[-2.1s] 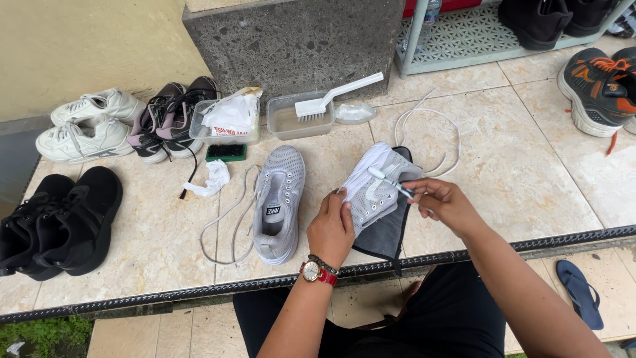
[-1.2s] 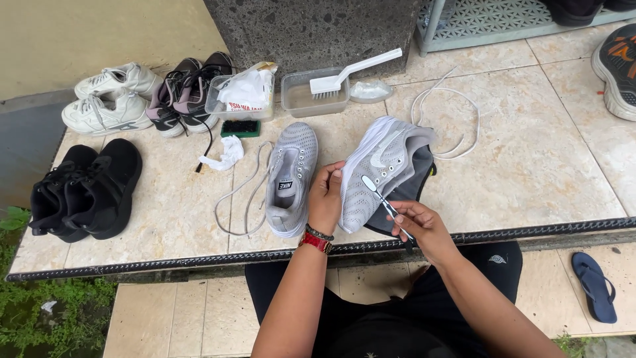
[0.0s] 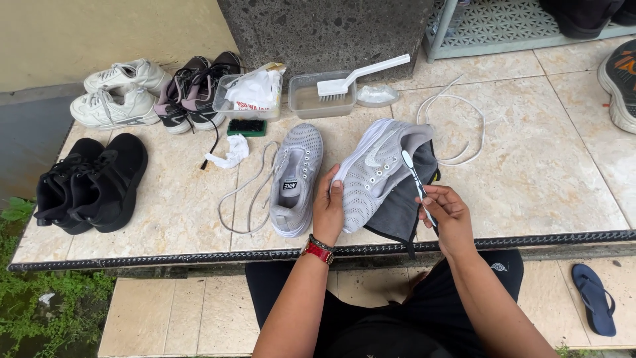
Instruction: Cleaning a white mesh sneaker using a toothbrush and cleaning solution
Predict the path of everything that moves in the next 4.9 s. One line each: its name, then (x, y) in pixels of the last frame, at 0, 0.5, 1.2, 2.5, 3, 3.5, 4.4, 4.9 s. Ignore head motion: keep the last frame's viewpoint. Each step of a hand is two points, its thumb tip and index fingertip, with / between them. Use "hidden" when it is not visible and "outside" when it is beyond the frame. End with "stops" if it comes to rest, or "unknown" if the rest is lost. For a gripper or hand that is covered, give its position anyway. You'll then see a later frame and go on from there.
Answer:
light grey mesh Nike sneaker: (376, 170) (389, 166) (385, 166) (388, 171) (389, 167) (389, 167) (389, 168) (396, 162)
white and black toothbrush: (419, 187) (428, 205) (418, 210) (403, 211) (414, 187) (417, 173) (430, 198) (416, 191)
left hand: (335, 182)/(337, 166) (338, 184)/(346, 170) (385, 222)/(344, 177) (375, 218)/(349, 193) (381, 213)/(347, 180) (377, 210)/(351, 183) (375, 193)/(364, 175) (388, 160)/(386, 160)
right hand: (427, 200)/(424, 189) (436, 223)/(434, 211) (425, 225)/(421, 210) (417, 222)/(411, 209) (430, 196)/(422, 186) (436, 180)/(425, 171) (436, 214)/(431, 196) (421, 206)/(418, 190)

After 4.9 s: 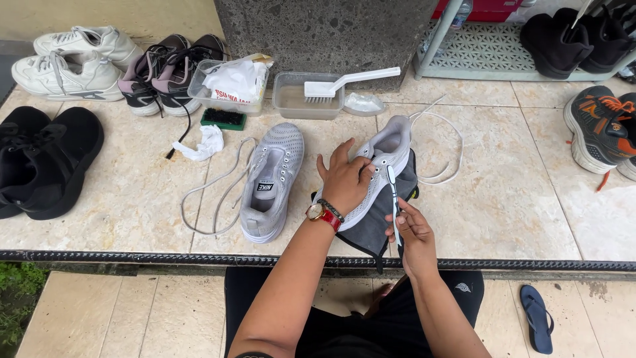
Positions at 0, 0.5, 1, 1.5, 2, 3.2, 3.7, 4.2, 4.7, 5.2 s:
light grey mesh Nike sneaker: (379, 170) (372, 171) (375, 175) (375, 173) (374, 174) (375, 181) (379, 183) (374, 181) (375, 184) (381, 186)
white and black toothbrush: (396, 202) (388, 200) (389, 189) (388, 208) (407, 194) (381, 218) (390, 222) (409, 215) (409, 220) (398, 229)
left hand: (371, 166)/(368, 167) (368, 169)/(373, 173) (370, 177)/(372, 183) (365, 175)/(368, 182) (364, 175)/(366, 183) (347, 163)/(357, 171) (350, 165)/(360, 173) (346, 176)/(354, 172) (361, 191)/(355, 189) (365, 195)/(364, 196)
right hand: (399, 217)/(397, 201) (393, 215)/(391, 199) (395, 203)/(394, 187) (398, 222)/(393, 206) (410, 211)/(410, 192) (395, 238)/(391, 222) (397, 243)/(395, 223) (382, 239)/(393, 219) (386, 245)/(396, 220) (407, 244)/(403, 237)

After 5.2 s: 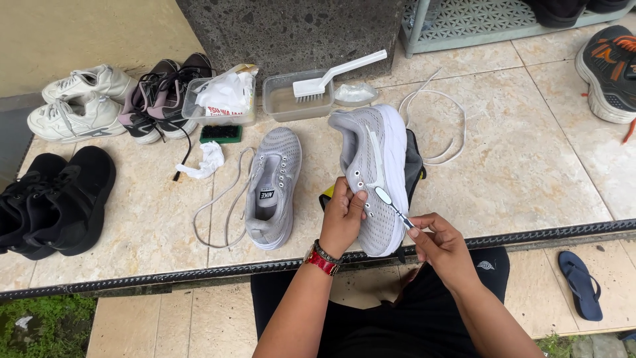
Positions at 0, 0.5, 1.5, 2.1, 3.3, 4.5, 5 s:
light grey mesh Nike sneaker: (377, 177) (383, 182) (387, 189) (380, 192) (343, 182) (353, 181) (354, 182)
white and black toothbrush: (402, 217) (414, 197) (406, 181) (399, 193) (381, 113) (395, 136) (385, 208)
left hand: (361, 189)/(362, 189) (373, 202)/(365, 199) (362, 186)/(371, 174) (352, 188)/(357, 174) (319, 167)/(321, 160) (329, 180)/(329, 162) (343, 191)/(340, 169)
right hand: (413, 231)/(408, 224) (425, 213)/(422, 207) (420, 194)/(417, 183) (412, 206)/(408, 196) (392, 126)/(389, 114) (409, 155)/(401, 137) (399, 234)/(391, 214)

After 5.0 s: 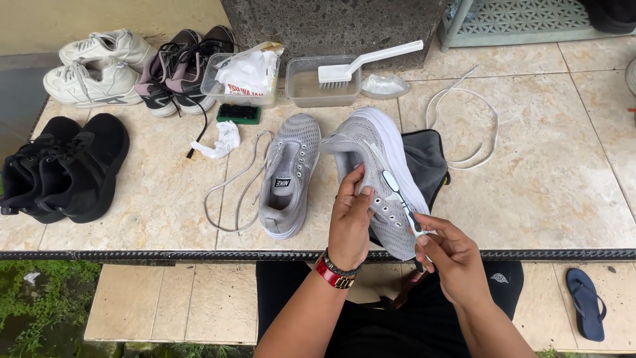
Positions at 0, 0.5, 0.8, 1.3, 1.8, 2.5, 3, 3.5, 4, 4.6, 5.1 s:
light grey mesh Nike sneaker: (381, 181) (384, 185) (390, 187) (377, 189) (370, 189) (369, 188) (373, 189) (373, 196) (386, 194) (383, 200) (379, 199)
white and black toothbrush: (408, 212) (400, 209) (406, 214) (417, 164) (400, 97) (398, 94) (408, 195) (401, 229) (396, 228) (396, 226) (396, 235)
left hand: (368, 190)/(366, 166) (372, 199)/(369, 177) (379, 203)/(376, 180) (355, 195)/(351, 170) (352, 195)/(347, 171) (350, 194)/(346, 170) (349, 186)/(351, 167) (358, 199)/(358, 175) (369, 203)/(366, 177) (377, 212)/(367, 174) (370, 211)/(352, 168)
right hand: (421, 240)/(414, 219) (409, 239)/(405, 215) (412, 244)/(410, 219) (427, 187)/(424, 165) (414, 104)/(403, 96) (420, 100)/(401, 97) (423, 222)/(416, 194) (412, 259)/(408, 230) (406, 259)/(404, 229) (406, 256)/(402, 227) (408, 265)/(403, 236)

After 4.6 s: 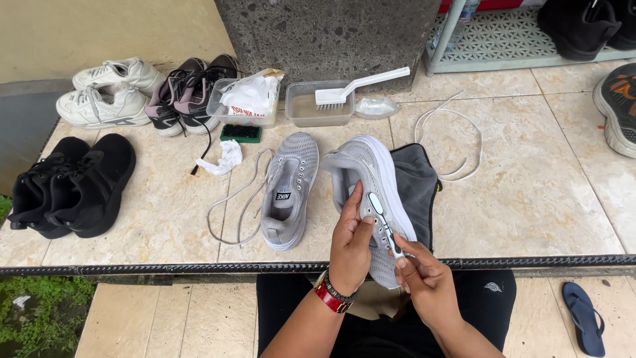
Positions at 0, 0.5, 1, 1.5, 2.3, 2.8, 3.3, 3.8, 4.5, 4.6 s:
light grey mesh Nike sneaker: (375, 207) (371, 206) (378, 214) (367, 213) (376, 219) (379, 221) (375, 220) stops
white and black toothbrush: (389, 233) (389, 242) (392, 231) (389, 245) (398, 238) (397, 216) (391, 213) (394, 197) (391, 227) (394, 230)
left hand: (370, 218)/(360, 183) (364, 217)/(346, 178) (368, 217)/(352, 183) (356, 209)/(337, 177) (358, 203)/(343, 172) (364, 204)/(355, 173) (356, 198)/(349, 170) (349, 201)/(345, 175) (353, 195)/(357, 172) (354, 195)/(360, 173)
right hand: (399, 261)/(394, 234) (401, 270)/(395, 242) (403, 260)/(399, 232) (400, 273)/(395, 246) (410, 263)/(404, 241) (410, 240)/(406, 219) (405, 234)/(400, 214) (410, 222)/(404, 202) (406, 244)/(400, 229) (407, 248)/(399, 233)

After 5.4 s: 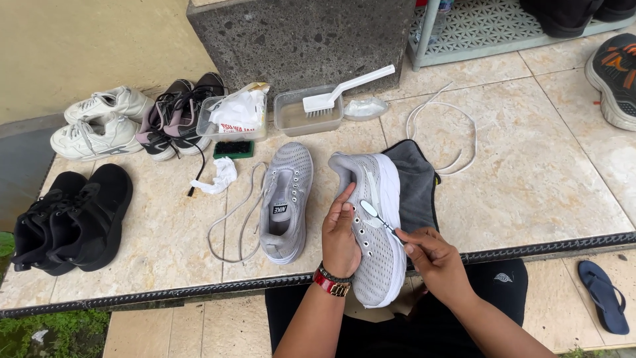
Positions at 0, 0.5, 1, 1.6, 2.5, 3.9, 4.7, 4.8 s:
white and black toothbrush: (391, 229) (392, 229) (395, 220) (397, 208) (395, 207) (395, 214) (393, 221) (391, 226)
left hand: (349, 204)/(352, 185) (349, 205)/(351, 186) (350, 205)/(354, 183) (355, 209)/(360, 189) (355, 211)/(359, 192) (359, 210)/(361, 189) (344, 208)/(366, 188) (335, 206)/(363, 184)
right hand: (407, 248)/(399, 231) (409, 249)/(401, 233) (413, 238)/(403, 224) (417, 225)/(408, 212) (412, 227)/(404, 211) (413, 230)/(405, 217) (411, 240)/(403, 224) (408, 243)/(399, 227)

